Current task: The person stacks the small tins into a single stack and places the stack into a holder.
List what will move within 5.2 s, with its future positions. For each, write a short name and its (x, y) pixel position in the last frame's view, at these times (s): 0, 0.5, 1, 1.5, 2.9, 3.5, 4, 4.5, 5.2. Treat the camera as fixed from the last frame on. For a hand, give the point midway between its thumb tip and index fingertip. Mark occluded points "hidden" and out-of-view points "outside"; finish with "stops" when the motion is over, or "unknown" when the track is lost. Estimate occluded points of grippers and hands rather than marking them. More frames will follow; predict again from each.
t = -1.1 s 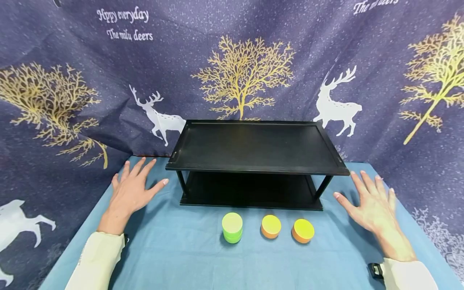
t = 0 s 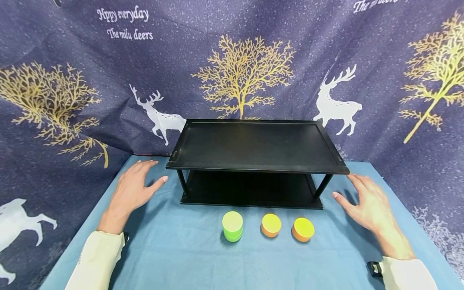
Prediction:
left hand: (160, 171) (159, 172) (163, 175) (168, 178) (181, 185) (190, 190) (199, 197) (206, 202) (217, 210)
right hand: (343, 183) (340, 187) (337, 188) (334, 190) (325, 195) (318, 200) (314, 203) (309, 210) (303, 219)

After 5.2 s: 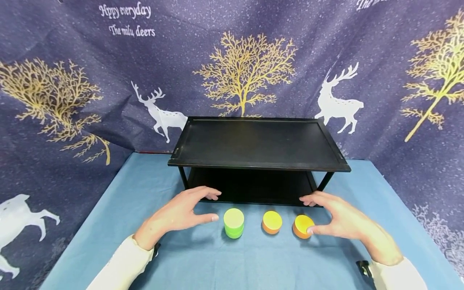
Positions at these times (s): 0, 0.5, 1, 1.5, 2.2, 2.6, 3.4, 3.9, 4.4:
orange tin with yellow lid: (303, 227) (303, 227) (303, 227) (303, 227) (304, 227) (303, 227) (305, 224) (305, 219) (304, 216)
left hand: (219, 207) (225, 212) (236, 219) (236, 228) stops
right hand: (304, 216) (302, 221) (303, 226) (303, 230) (302, 231) (301, 231) (302, 226) (302, 222) (301, 219)

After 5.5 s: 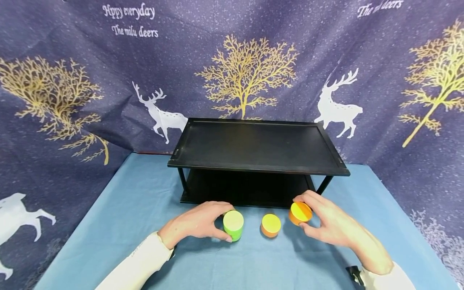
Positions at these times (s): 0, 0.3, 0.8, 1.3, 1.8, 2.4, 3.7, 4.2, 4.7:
orange tin with yellow lid: (300, 213) (298, 213) (295, 212) (289, 213) (284, 213) (274, 212) (259, 210) (251, 210) (246, 212)
right hand: (297, 215) (295, 215) (292, 215) (286, 215) (281, 215) (270, 214) (256, 213) (247, 214) (242, 215)

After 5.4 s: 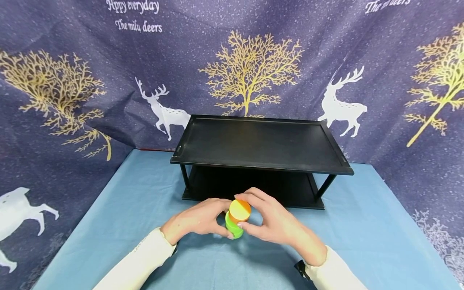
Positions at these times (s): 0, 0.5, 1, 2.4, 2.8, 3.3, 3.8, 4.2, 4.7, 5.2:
right hand: (235, 213) (233, 215) (232, 215) (244, 212) (250, 213) (257, 216) (262, 219) (264, 222) (267, 226) (270, 228)

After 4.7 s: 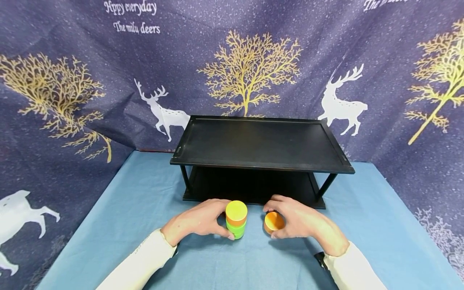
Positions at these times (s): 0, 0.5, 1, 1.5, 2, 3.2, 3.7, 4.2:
orange tin with yellow lid: (273, 223) (273, 223) (273, 223) (273, 221) (271, 216) (268, 205) (266, 201) (265, 200)
right hand: (268, 226) (271, 228) (271, 228) (270, 225) (266, 220) (262, 207) (261, 202) (262, 200)

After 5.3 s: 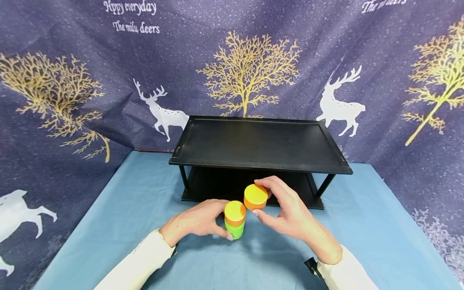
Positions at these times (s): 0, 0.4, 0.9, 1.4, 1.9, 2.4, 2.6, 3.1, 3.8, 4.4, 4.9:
orange tin with yellow lid: (255, 197) (251, 196) (247, 197) (244, 199) (240, 201) (238, 203) stops
right hand: (253, 199) (250, 199) (246, 200) (243, 201) (239, 203) (237, 206) (236, 207) (235, 208) (234, 208) (234, 208) (234, 212)

